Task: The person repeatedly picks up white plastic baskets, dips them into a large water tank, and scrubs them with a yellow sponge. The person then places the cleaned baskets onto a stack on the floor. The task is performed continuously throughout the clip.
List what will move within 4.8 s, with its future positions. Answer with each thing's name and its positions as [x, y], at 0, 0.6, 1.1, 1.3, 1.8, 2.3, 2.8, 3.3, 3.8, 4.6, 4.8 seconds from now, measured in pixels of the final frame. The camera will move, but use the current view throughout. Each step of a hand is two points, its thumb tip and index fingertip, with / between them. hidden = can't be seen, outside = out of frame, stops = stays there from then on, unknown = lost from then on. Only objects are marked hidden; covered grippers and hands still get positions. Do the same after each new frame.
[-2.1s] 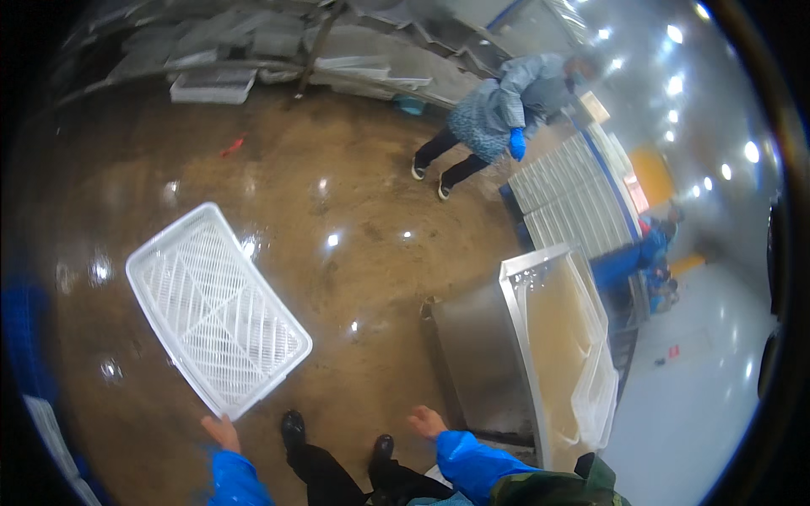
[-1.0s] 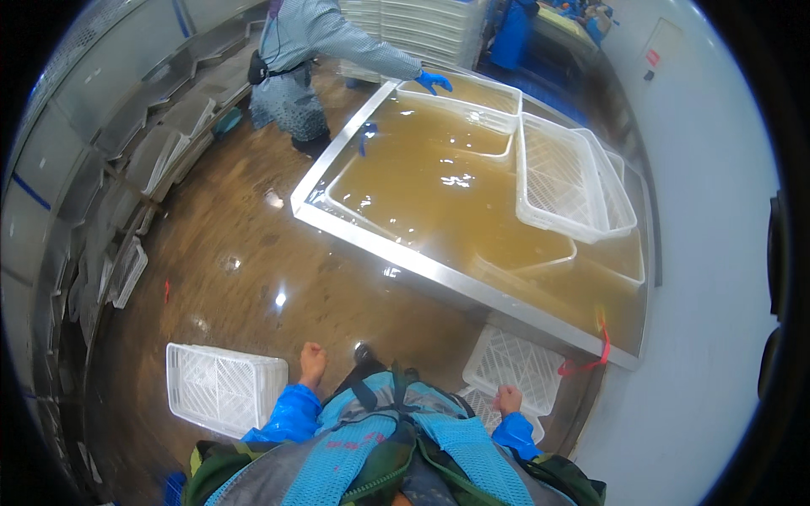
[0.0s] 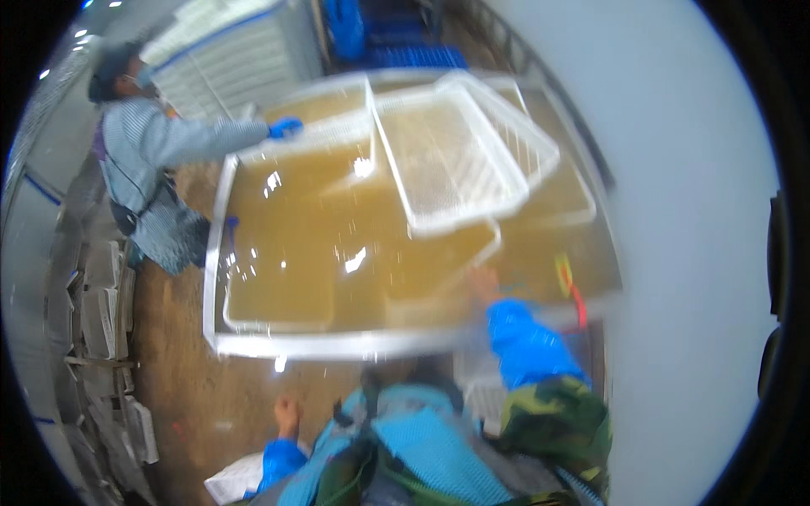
white perforated plastic baskets, nested: [440, 269] [437, 254] [435, 245] [430, 247] [398, 243] [398, 254] [353, 246] [351, 282] [351, 317] [481, 429] [525, 399]
left hand: [294, 399]/[292, 401] [337, 444]/[335, 447] [332, 426]/[335, 428] [335, 440]/[335, 440] [350, 436]/[351, 436] [336, 460]/[336, 462] [333, 431]/[335, 432] [323, 437]/[324, 439] [314, 449]/[315, 448] [335, 460]/[335, 460] [325, 473]/[326, 473]
right hand: [469, 294]/[471, 280] [471, 267]/[471, 266] [475, 240]/[474, 239] [484, 237]/[475, 228] [473, 254]/[471, 241] [433, 261]/[434, 254] [430, 214]/[428, 199] [434, 328]/[431, 316] [416, 328]/[419, 314] [630, 387]/[627, 375] [587, 421]/[587, 403]

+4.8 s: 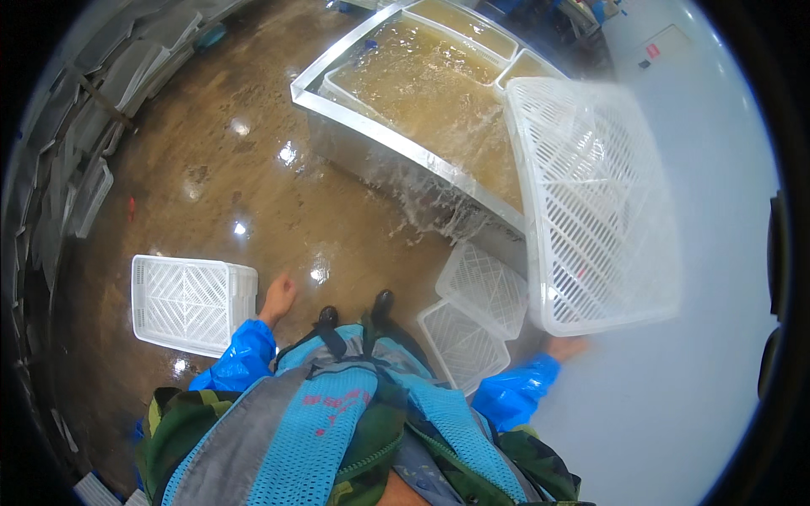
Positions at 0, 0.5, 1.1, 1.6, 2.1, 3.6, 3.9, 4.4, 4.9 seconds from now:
white perforated plastic baskets, nested: [592, 209] [541, 289] [525, 346] [186, 322] [166, 299] [180, 277] [176, 295] stops
left hand: [295, 286]/[293, 287] [265, 317]/[265, 317] [275, 358]/[274, 356] [189, 391]/[199, 383] [214, 344]/[209, 347] [219, 330]/[219, 332] [221, 359]/[214, 362] [213, 308]/[209, 301] [265, 262]/[259, 257]
right hand: [585, 322]/[585, 310] [527, 360]/[528, 348] [570, 369]/[588, 353] [217, 307]/[201, 299] [250, 293]/[240, 281] [243, 274]/[253, 271] [263, 287]/[274, 287] [420, 317]/[417, 328] [447, 199]/[444, 205]

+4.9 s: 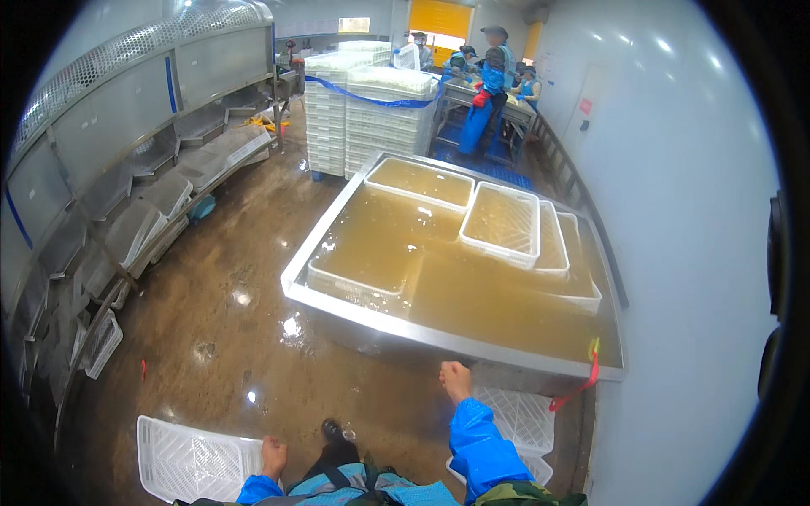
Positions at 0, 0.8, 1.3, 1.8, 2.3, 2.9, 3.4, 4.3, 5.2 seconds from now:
white plastic basket with red lettering: hidden [465, 306] [448, 270] [480, 284] [455, 312] [458, 298] [441, 304] [432, 307] [473, 333]
left hand: [282, 444]/[275, 440] [272, 416]/[274, 418] [287, 384]/[287, 384] [314, 419]/[316, 419] [309, 447]/[310, 447] [319, 457]/[321, 458] [341, 456]/[343, 458] [314, 475]/[318, 476] [326, 440]/[327, 442]
right hand: [442, 366]/[441, 371] [412, 333]/[418, 333] [458, 283]/[461, 284] [513, 316]/[516, 317] [459, 362]/[468, 355] [462, 325]/[471, 320] [446, 317]/[452, 309] [461, 313]/[469, 301] [537, 346]/[538, 349]

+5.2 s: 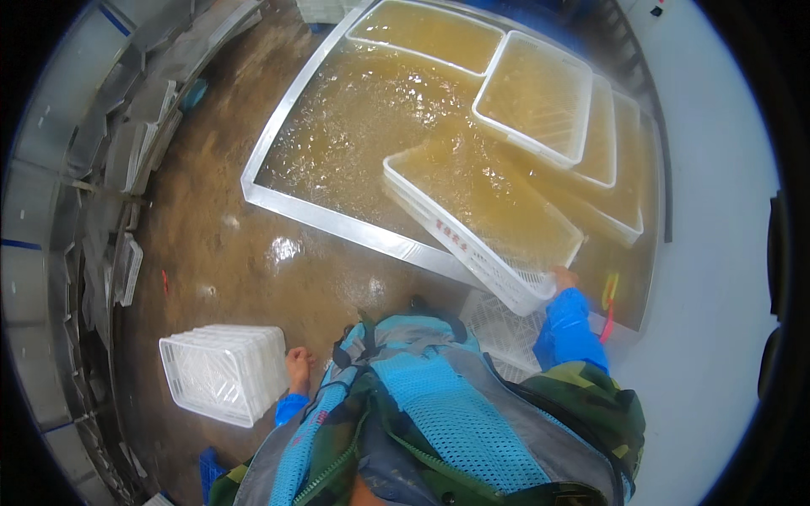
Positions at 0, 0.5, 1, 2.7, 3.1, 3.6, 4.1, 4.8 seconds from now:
white plastic basket with red lettering: [481, 225] [463, 213] [454, 198] [562, 305] [663, 305] [583, 371] [413, 331] [179, 367]
left hand: [304, 348]/[306, 348] [295, 400]/[295, 402] [295, 373]/[295, 370] [316, 403]/[318, 403] [316, 388]/[318, 389] [315, 403]/[317, 403] [296, 420]/[298, 419] [301, 475]/[303, 474]
right hand: [554, 265]/[555, 266] [542, 245]/[544, 246] [537, 224]/[535, 226] [653, 326]/[669, 313] [712, 402]/[729, 399] [647, 418]/[661, 411] [548, 393]/[568, 369] [235, 368]/[236, 358]

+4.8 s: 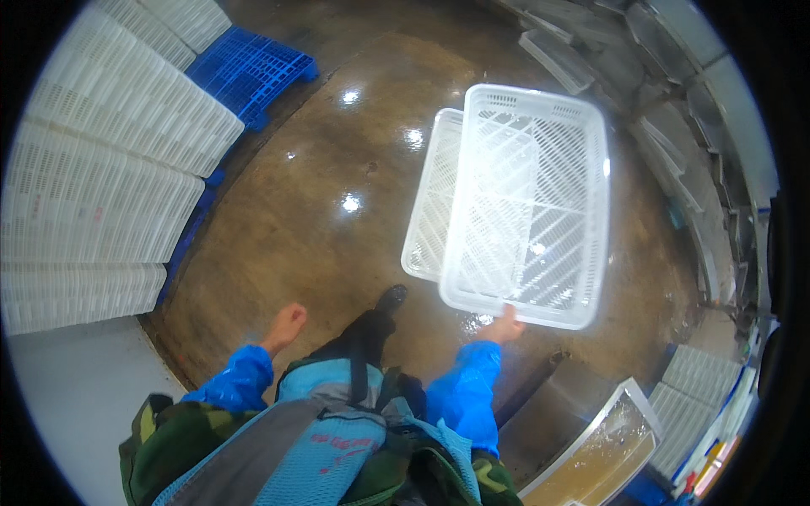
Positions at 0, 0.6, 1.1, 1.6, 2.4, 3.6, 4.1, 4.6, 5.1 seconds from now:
white plastic basket with red lettering: [529, 206] [477, 194] [486, 197] [482, 195] [482, 188] [462, 183] stops
white perforated plastic baskets, nested: hidden hidden hidden hidden hidden [617, 419] [617, 412] [618, 442] [592, 479]
left hand: [305, 318]/[305, 319] [309, 344]/[308, 346] [420, 273]/[413, 257] [413, 265]/[412, 254] [413, 262]/[408, 258] [505, 367]/[506, 359] [493, 348]/[492, 346] [530, 353]/[528, 351] [507, 376]/[504, 374]
right hand: [510, 307]/[518, 307] [462, 285]/[466, 282] [470, 291]/[475, 292] [465, 292]/[470, 293] [464, 286]/[465, 289] [575, 448]/[579, 450] [595, 403]/[600, 405] [602, 456]/[609, 454] outside

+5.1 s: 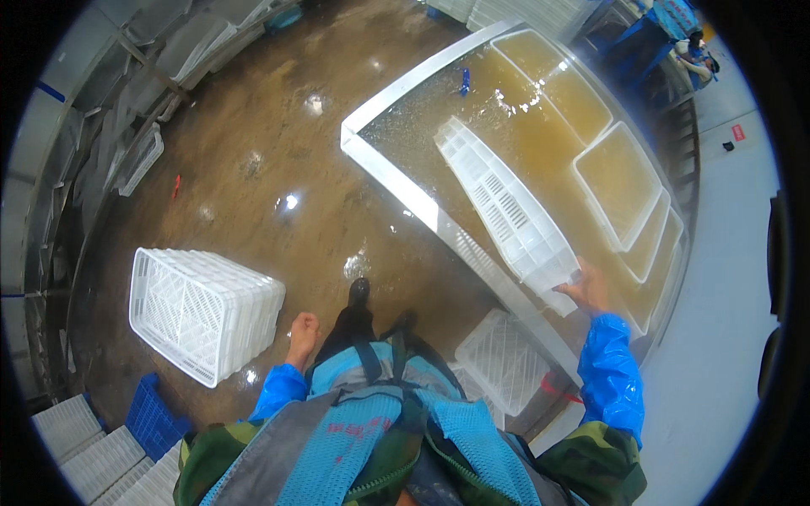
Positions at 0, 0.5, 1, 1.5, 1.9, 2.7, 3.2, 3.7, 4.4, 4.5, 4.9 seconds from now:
white perforated plastic baskets, nested: [509, 215] [493, 224] [452, 177] [496, 224] [480, 212] [506, 179] [563, 205] [547, 285] [600, 334] [624, 336] [539, 363]
left hand: [314, 319]/[315, 320] [288, 347]/[289, 349] [289, 379]/[290, 381] [294, 363]/[296, 364] [288, 394]/[290, 396] [297, 400]/[299, 402] [295, 371]/[296, 372] [271, 335]/[273, 337] [271, 303]/[273, 306] [280, 295]/[281, 298] [280, 329]/[280, 330]
right hand: [555, 286]/[568, 263] [509, 256]/[525, 241] [451, 185]/[462, 174] [525, 252]/[531, 234] [494, 227]/[503, 212] [514, 161]/[524, 159] [625, 236]/[619, 226] [572, 371]/[569, 353] [603, 415]/[609, 398] [609, 432]/[617, 415] [510, 441]/[512, 427]

